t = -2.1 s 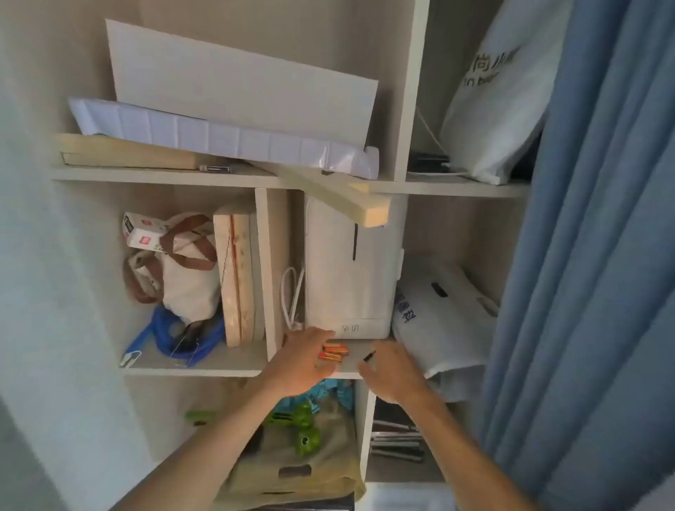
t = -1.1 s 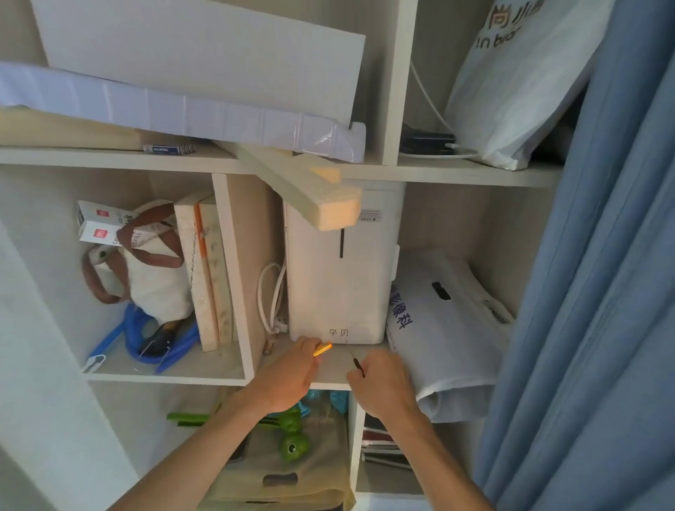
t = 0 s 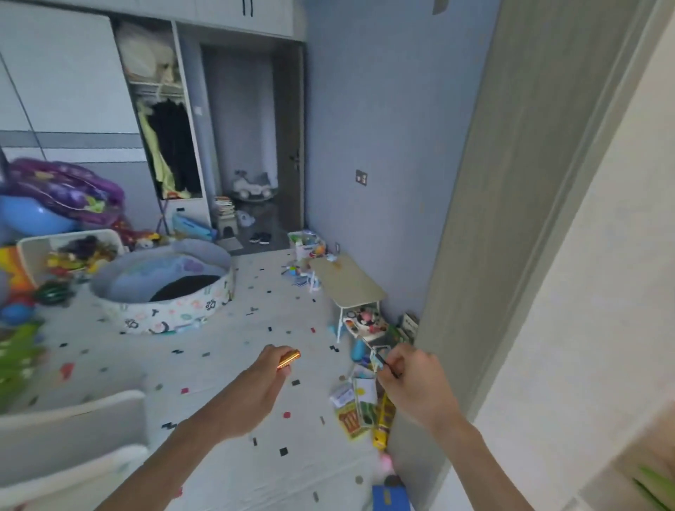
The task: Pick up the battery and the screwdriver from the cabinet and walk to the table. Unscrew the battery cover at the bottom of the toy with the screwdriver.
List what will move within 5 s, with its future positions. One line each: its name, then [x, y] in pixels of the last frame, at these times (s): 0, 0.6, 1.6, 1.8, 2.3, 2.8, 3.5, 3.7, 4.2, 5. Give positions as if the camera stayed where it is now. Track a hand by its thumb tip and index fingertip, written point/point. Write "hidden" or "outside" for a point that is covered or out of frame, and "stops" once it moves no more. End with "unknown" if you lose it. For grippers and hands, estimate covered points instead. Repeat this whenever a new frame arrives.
orange AA battery: [288, 357] [236, 247] [233, 179] [242, 170] [288, 169] [316, 186] [324, 259] stops
orange AA battery: [288, 361] [237, 251] [233, 181] [242, 172] [287, 170] [315, 186] [318, 229] [318, 239] [320, 263] [320, 261]
small black screwdriver: [383, 360] [300, 246] [263, 183] [267, 177] [301, 179] [320, 194] [330, 257] [328, 264] [327, 268] [327, 270]
left hand: [288, 368]/[296, 360] [239, 252]/[241, 251] [233, 181]/[235, 182] [242, 171]/[244, 172] [286, 170]/[290, 171] [314, 187]/[318, 188] [322, 260]/[326, 261] stops
right hand: [385, 371]/[392, 377] [305, 253]/[305, 254] [266, 186]/[266, 188] [270, 180]/[269, 180] [302, 181]/[301, 182] [319, 195]/[319, 196] [330, 258]/[330, 258] [328, 266]/[327, 266] [327, 270]/[327, 270] [326, 271]/[326, 271]

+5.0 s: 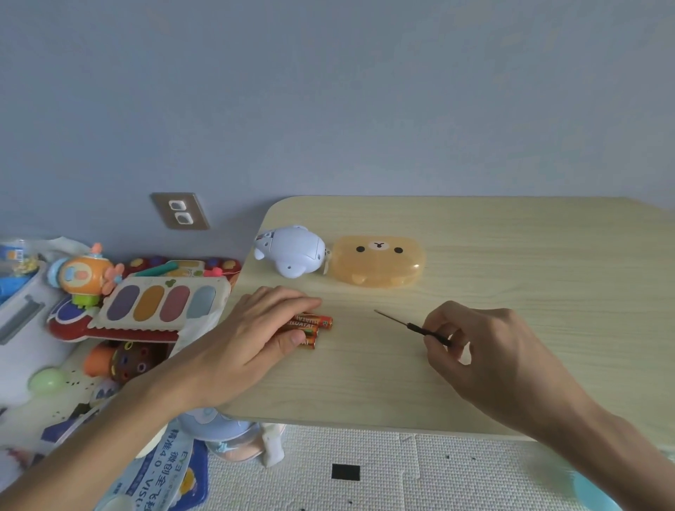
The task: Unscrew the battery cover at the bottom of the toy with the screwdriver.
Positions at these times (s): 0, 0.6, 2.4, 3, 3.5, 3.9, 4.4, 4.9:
small black screwdriver: [415, 328] [427, 320] [476, 356] [469, 346] [458, 352] [461, 353] [467, 353] [514, 329]
light blue toy airplane: [291, 251] [292, 249] [425, 370] [420, 368] stops
light blue battery cover: [299, 249] [300, 247] [445, 372] [440, 370] stops
left hand: [302, 331]/[321, 302] [299, 278]/[296, 223] [447, 403]/[418, 335] [445, 404]/[414, 333] [444, 401]/[414, 330] [446, 400]/[414, 328] [448, 402]/[414, 329] [451, 407]/[414, 333]
right hand: [429, 339]/[431, 341] [443, 335]/[445, 338] [499, 374]/[502, 368] [510, 340]/[491, 342] [476, 351]/[479, 346] [485, 347]/[491, 366] [475, 360]/[479, 376] [525, 332]/[526, 340]

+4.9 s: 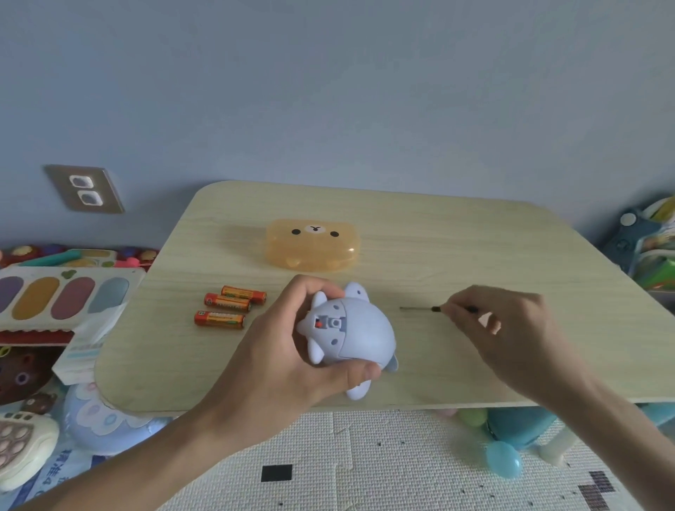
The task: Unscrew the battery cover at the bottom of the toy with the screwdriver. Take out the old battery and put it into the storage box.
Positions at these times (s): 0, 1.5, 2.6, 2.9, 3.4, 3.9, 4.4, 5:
light blue toy airplane: [349, 337] [346, 345] [351, 337] [349, 334] [354, 342] [353, 340] [356, 351] [362, 354]
light blue battery cover: [368, 334] [366, 342] [513, 291] [512, 313] [516, 308] stops
dark blue AA battery: hidden hidden [362, 317] [359, 313] [363, 319] [358, 316] [370, 329] [382, 331]
dark blue AA battery: hidden hidden [358, 334] [355, 331] [360, 337] [359, 335] [364, 347] [370, 351]
dark blue AA battery: hidden hidden [357, 353] [354, 349] [358, 355] [358, 354] [360, 365] [366, 367]
left hand: [379, 377]/[346, 308] [359, 370]/[351, 315] [375, 377]/[353, 305] [365, 370]/[344, 305] [368, 369]/[342, 308] [357, 371]/[343, 309] [363, 380]/[348, 314] [365, 376]/[351, 314]
right hand: [448, 310]/[448, 317] [319, 352]/[317, 330] [509, 314]/[492, 240] [507, 332]/[490, 291] [380, 377]/[360, 313] [372, 380]/[348, 322] [360, 402]/[337, 326] [367, 386]/[362, 322]

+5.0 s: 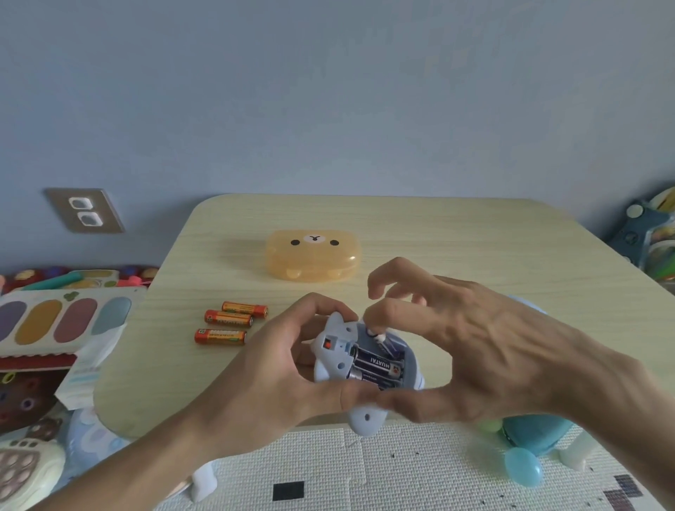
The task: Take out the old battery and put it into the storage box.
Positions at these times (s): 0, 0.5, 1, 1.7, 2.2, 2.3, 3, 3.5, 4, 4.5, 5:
light blue toy airplane: [368, 366] [367, 358] [360, 357] [360, 357] [360, 357] [360, 357] [360, 357] [360, 357] [356, 358] [355, 360] [361, 364]
dark blue AA battery: [387, 342] [390, 322] [431, 252] [366, 239] [373, 245] [382, 241] [287, 255] [296, 259] stops
dark blue AA battery: [377, 362] [376, 355] [364, 350] stops
dark blue AA battery: [373, 379] [374, 372] [364, 367] [364, 367] [364, 367] [364, 367] [364, 367] [364, 367] [359, 371] stops
left hand: [373, 390]/[355, 325] [380, 388]/[356, 325] [350, 316]/[331, 275] [296, 279]/[321, 231] [294, 195]/[295, 213] [289, 200]/[291, 217] [253, 209]/[250, 174] [337, 396]/[331, 281] [343, 392]/[342, 319] [338, 397]/[332, 331] [388, 458]/[408, 367]
right hand: [374, 402]/[366, 334] [390, 332]/[397, 315] [431, 236]/[406, 241] [330, 288]/[347, 215] [333, 292]/[357, 213] [338, 275]/[366, 213] [291, 256]/[269, 237] [304, 234]/[286, 226] [398, 408]/[371, 350] [377, 401]/[373, 319] [382, 396]/[373, 317]

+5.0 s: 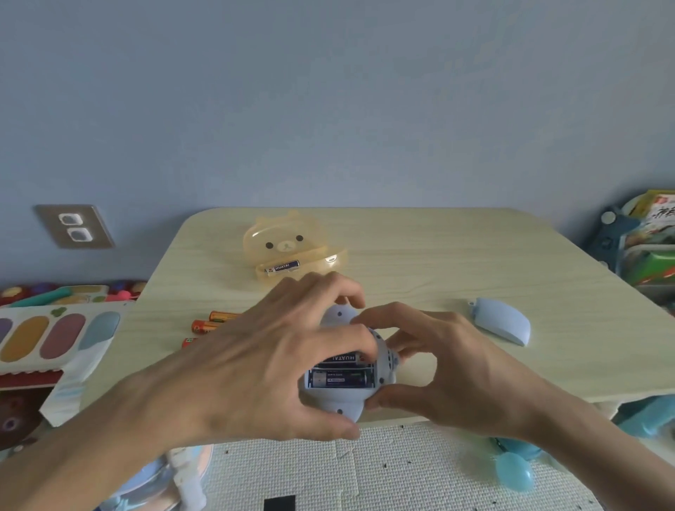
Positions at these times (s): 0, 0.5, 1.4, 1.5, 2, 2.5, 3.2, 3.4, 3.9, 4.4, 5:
dark blue AA battery: [346, 358] [341, 362] [268, 222] [282, 242] [285, 253] [288, 269] stops
dark blue AA battery: [342, 378] [343, 387] [344, 377] [345, 377] [345, 378] [350, 376] [342, 364] [340, 365] [298, 239] [290, 278] [297, 285]
left hand: [367, 455]/[386, 366] [380, 440]/[373, 371] [275, 222]/[283, 207] [290, 243]/[295, 229] [304, 264]/[308, 262] [379, 447]/[366, 391] [381, 391]/[361, 362] [379, 371]/[358, 362] [297, 236]/[305, 219] [301, 271]/[301, 263] [251, 311]/[250, 309]
right hand: [364, 397]/[355, 321] [366, 400]/[354, 323] [368, 387]/[362, 317] [370, 387]/[362, 318] [368, 392]/[363, 318] [366, 394]/[363, 329] [365, 380]/[364, 338] [364, 382]/[366, 335] [365, 386]/[370, 337] [366, 389]/[371, 340] [369, 391]/[371, 341]

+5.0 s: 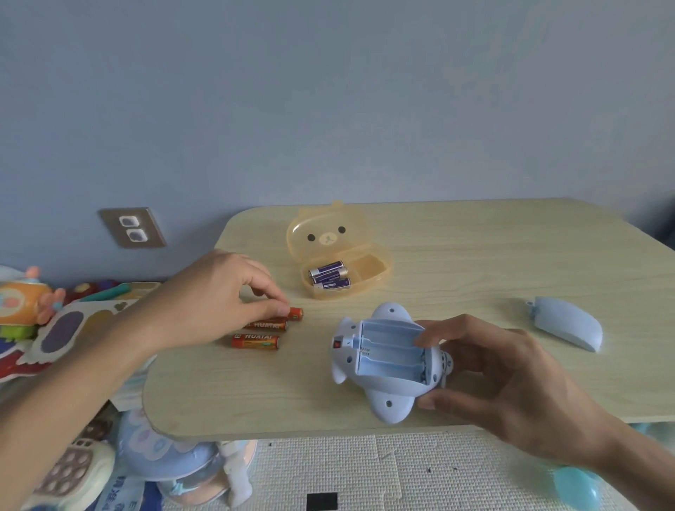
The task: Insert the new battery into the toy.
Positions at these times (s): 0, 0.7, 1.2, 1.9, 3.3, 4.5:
orange AA battery: [282, 313] [327, 295] [393, 331] [403, 342] [395, 338] hidden
orange AA battery: [265, 326] [265, 326] hidden hidden [322, 294] [406, 349]
left hand: [295, 308]/[293, 307] [328, 304]/[344, 292] [391, 332]/[385, 314] [390, 341]/[383, 314] [333, 311]/[340, 285] [408, 357]/[427, 339]
right hand: [422, 395]/[422, 342] [416, 392]/[422, 339] [419, 394]/[427, 328] [418, 401]/[431, 339] [418, 394]/[428, 331] [415, 392]/[425, 329]

